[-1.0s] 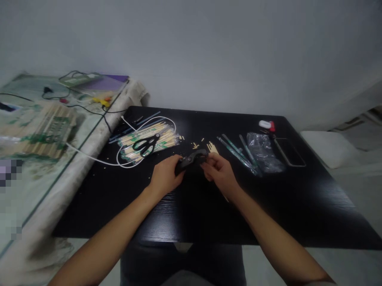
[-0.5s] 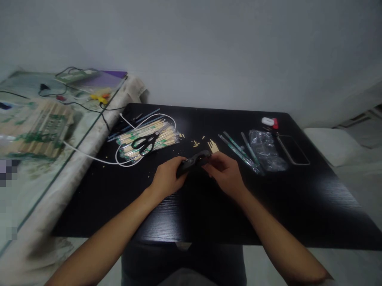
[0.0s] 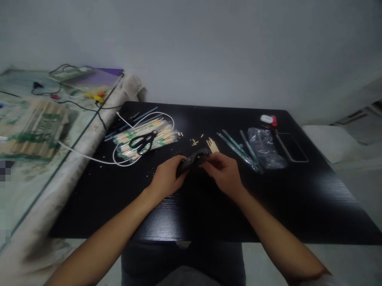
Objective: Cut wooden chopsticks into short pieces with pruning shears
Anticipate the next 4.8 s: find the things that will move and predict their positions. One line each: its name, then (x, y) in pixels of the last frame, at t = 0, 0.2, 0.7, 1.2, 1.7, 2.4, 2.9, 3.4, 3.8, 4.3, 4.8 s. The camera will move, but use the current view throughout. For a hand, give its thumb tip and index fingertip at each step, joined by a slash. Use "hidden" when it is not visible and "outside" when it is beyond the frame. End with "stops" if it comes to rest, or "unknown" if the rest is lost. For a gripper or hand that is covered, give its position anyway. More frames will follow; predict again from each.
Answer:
left hand: (187, 169)/(188, 163) (187, 169)/(189, 164) (185, 169)/(185, 169) (182, 170)/(182, 171) (180, 168)/(180, 168) (183, 169)/(185, 167) (181, 170)/(179, 172) (181, 170)/(180, 170) (182, 170)/(186, 168) (180, 170)/(180, 172) (180, 169)/(180, 171)
right hand: (200, 161)/(202, 164) (200, 161)/(201, 163) (200, 160)/(201, 163) (199, 160)/(202, 163) (199, 161)/(200, 162) (201, 162)/(202, 170) (201, 161)/(204, 172) (200, 162)/(203, 171) (202, 163)/(201, 172) (200, 160)/(198, 166) (200, 160)/(198, 166)

